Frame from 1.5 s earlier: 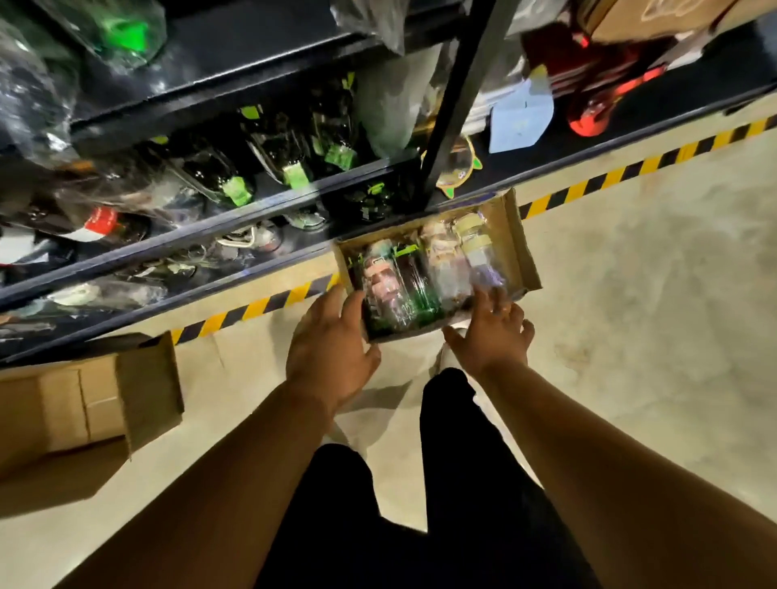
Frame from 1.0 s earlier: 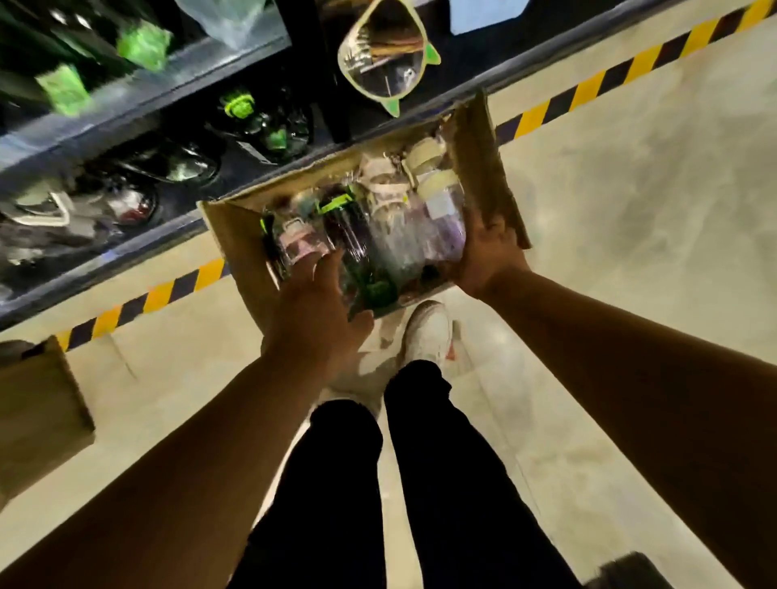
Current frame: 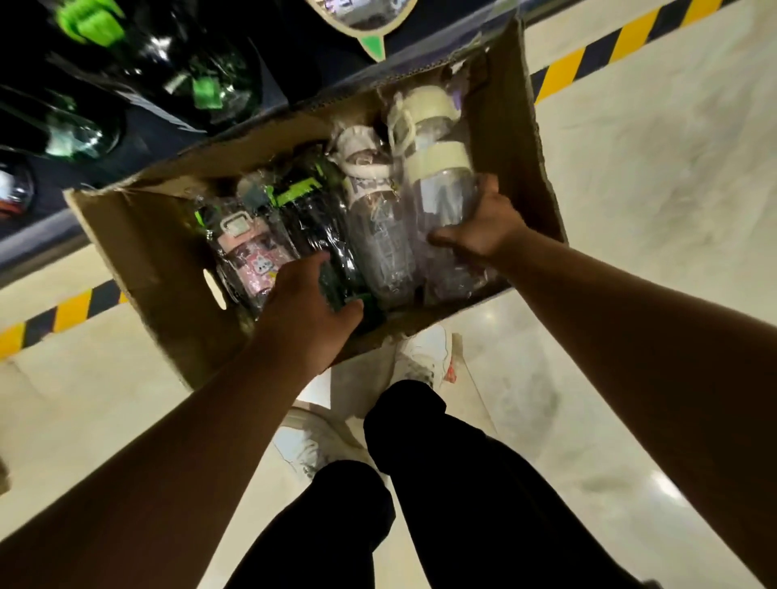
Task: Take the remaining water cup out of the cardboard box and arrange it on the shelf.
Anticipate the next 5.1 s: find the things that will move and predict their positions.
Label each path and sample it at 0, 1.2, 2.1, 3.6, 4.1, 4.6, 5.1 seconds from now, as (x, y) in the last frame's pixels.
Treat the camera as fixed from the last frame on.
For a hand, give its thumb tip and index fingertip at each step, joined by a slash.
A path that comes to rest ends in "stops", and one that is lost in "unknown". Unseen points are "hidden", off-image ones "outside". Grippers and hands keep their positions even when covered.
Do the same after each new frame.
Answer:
clear bottle with cream lid and purple print: (442, 197) (294, 283) hidden hidden hidden hidden hidden
left hand: (361, 298)/(328, 247) (306, 289)/(293, 284) unknown
right hand: (424, 234)/(470, 181) (356, 257)/(388, 243) unknown

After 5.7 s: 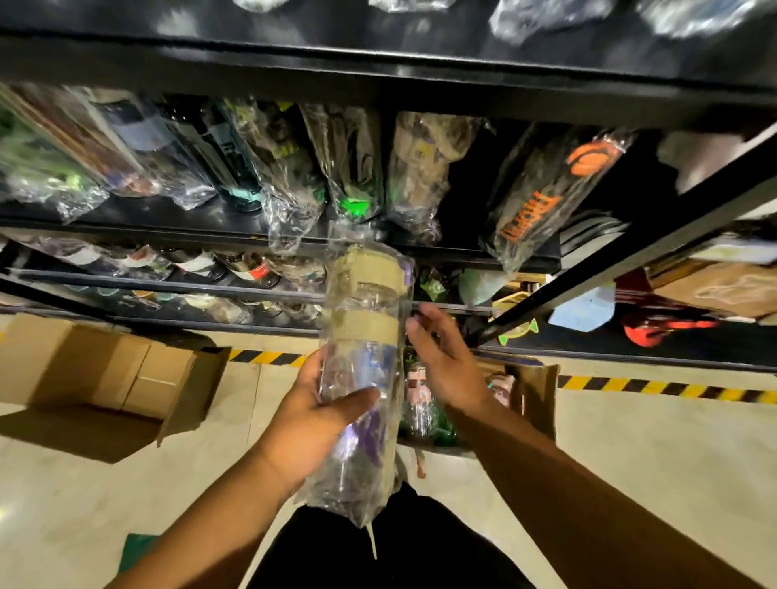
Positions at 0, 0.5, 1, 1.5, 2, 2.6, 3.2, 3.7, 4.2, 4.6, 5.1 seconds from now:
clear bottle with cream lid and purple print: (359, 376) (450, 325) (462, 276) (463, 256) (466, 184) (444, 164) (437, 157) (434, 159) (433, 186) stops
dark bottle with orange lettering: (549, 197) (549, 197) (559, 182) (579, 175) (582, 173) (578, 177) (554, 177) (535, 176) (507, 210) stops
black-to-green bottle with bright green lid: (447, 427) (447, 427) (447, 427) (447, 427) (447, 427) (447, 427) (447, 427) (447, 427) (447, 427) (447, 427) (449, 402)
left hand: (374, 400)/(353, 348) (452, 344)/(435, 305) (472, 299)/(450, 265) (477, 292)/(439, 235) (480, 222)/(441, 190) (466, 207)/(420, 179) (452, 215)/(415, 198) (444, 215)/(391, 189) (422, 335)/(408, 295) (418, 410)/(412, 371) (422, 409)/(419, 380)
right hand: (409, 325)/(417, 307) (497, 247)/(553, 244) (485, 231)/(504, 229) (501, 229)/(535, 212) (497, 227)/(531, 215) (497, 228)/(528, 217) (488, 221)/(505, 219) (474, 218)/(510, 213) (456, 336)/(493, 307) (450, 421)/(481, 401) (437, 408)/(463, 399)

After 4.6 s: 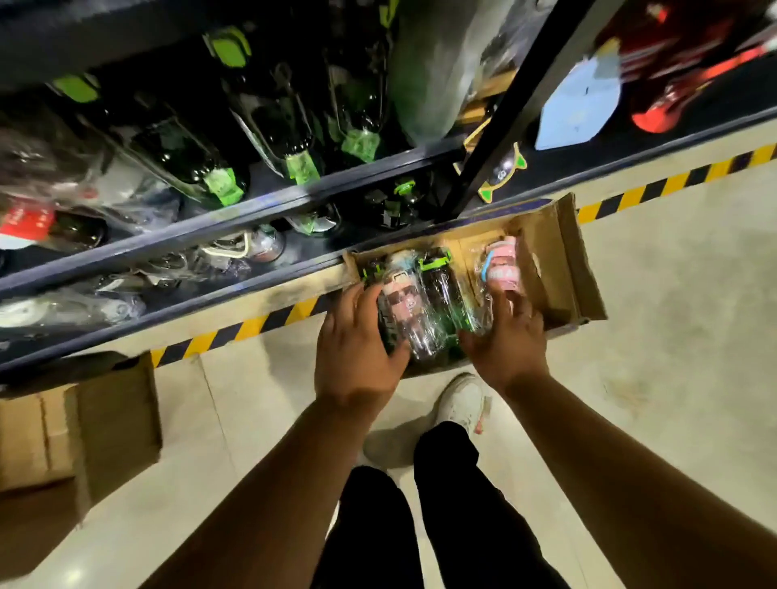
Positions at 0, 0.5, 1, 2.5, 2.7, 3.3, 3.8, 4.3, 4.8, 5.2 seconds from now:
black-to-green bottle with bright green lid: (447, 298) (445, 302) (439, 305) (288, 403) outside hidden hidden hidden hidden hidden
pink bottle with bunny band: (409, 310) (409, 310) (409, 316) (429, 363) outside hidden hidden hidden hidden hidden
left hand: (407, 338)/(374, 282) (416, 325)/(397, 292) (421, 306)/(402, 294) (317, 373)/(293, 325) unknown
right hand: (460, 331)/(494, 282) (434, 315)/(460, 291) (432, 314)/(446, 296) (397, 401)/(414, 356) outside/(356, 427) unknown

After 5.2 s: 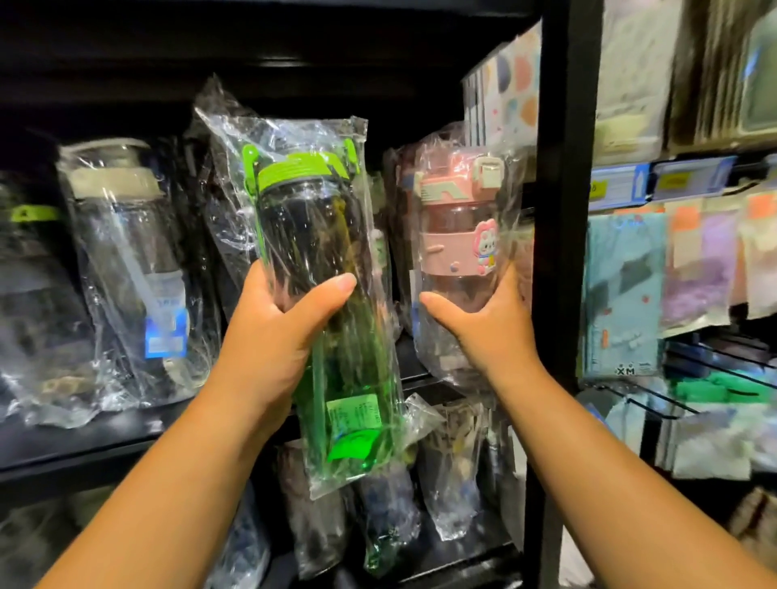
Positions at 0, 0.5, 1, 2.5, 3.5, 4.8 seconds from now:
black-to-green bottle with bright green lid: (328, 310) (332, 313) (331, 312) (348, 259) (351, 252) hidden
pink bottle with bunny band: (461, 265) (456, 266) (442, 260) (442, 261) (443, 258) hidden
left hand: (346, 288)/(325, 253) (361, 290)/(320, 261) (353, 288)/(319, 256) (403, 347)/(303, 292) (392, 312)/(308, 284) outside
right hand: (425, 294)/(494, 246) (425, 290)/(489, 245) (410, 286)/(466, 243) (436, 302)/(476, 255) (432, 315)/(476, 258) outside

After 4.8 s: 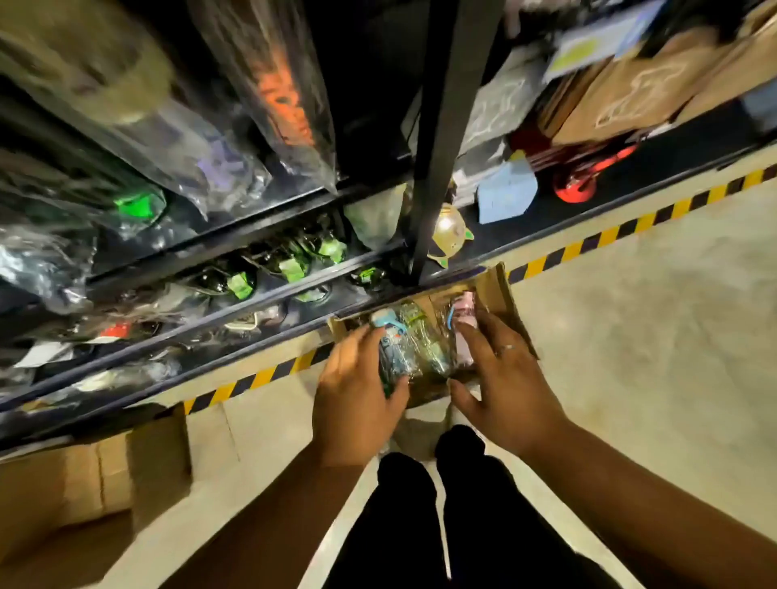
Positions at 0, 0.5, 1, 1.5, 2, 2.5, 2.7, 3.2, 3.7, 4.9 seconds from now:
pink DREAM bottle with blue handle: (464, 325) (464, 325) (465, 330) (435, 336) (379, 354) (382, 359) (386, 360) (374, 403) hidden hidden
lime green bottle with grey lettering: (427, 340) (427, 340) (427, 340) (427, 340) (423, 338) (432, 341) (441, 344) (467, 348) hidden hidden
left hand: (406, 377)/(382, 329) (409, 370)/(391, 343) (417, 361)/(406, 334) (415, 338)/(408, 339) (396, 359)/(369, 354) (394, 364)/(367, 357) (405, 367)/(363, 349) (404, 426)/(346, 396) unknown
right hand: (448, 381)/(458, 320) (434, 361)/(449, 329) (450, 335)/(479, 318) (431, 343)/(442, 323) (420, 349)/(435, 333) (421, 352)/(441, 334) (429, 355)/(450, 334) (444, 387)/(477, 321) unknown

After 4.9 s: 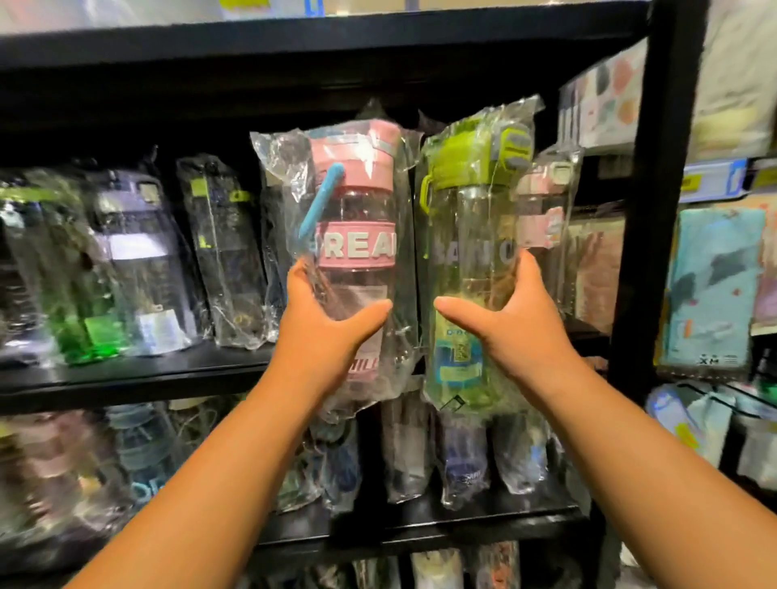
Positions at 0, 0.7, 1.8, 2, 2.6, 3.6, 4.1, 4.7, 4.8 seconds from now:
pink DREAM bottle with blue handle: (356, 265) (278, 266) (267, 253) (271, 258) (268, 253) (290, 256) (301, 257) stops
lime green bottle with grey lettering: (474, 261) (387, 240) (372, 241) stops
left hand: (398, 300)/(314, 244) (319, 294)/(239, 254) (293, 290)/(236, 244) (297, 292)/(239, 247) (300, 287)/(238, 244) (322, 284)/(254, 247) (329, 284)/(263, 252) (319, 318)/(259, 275) (321, 315)/(266, 279)
right hand: (438, 301)/(491, 245) (351, 288)/(423, 221) (346, 282)/(407, 230) (350, 283)/(413, 235) (357, 304)/(400, 286) (368, 321)/(398, 291) (380, 317)/(397, 293) stops

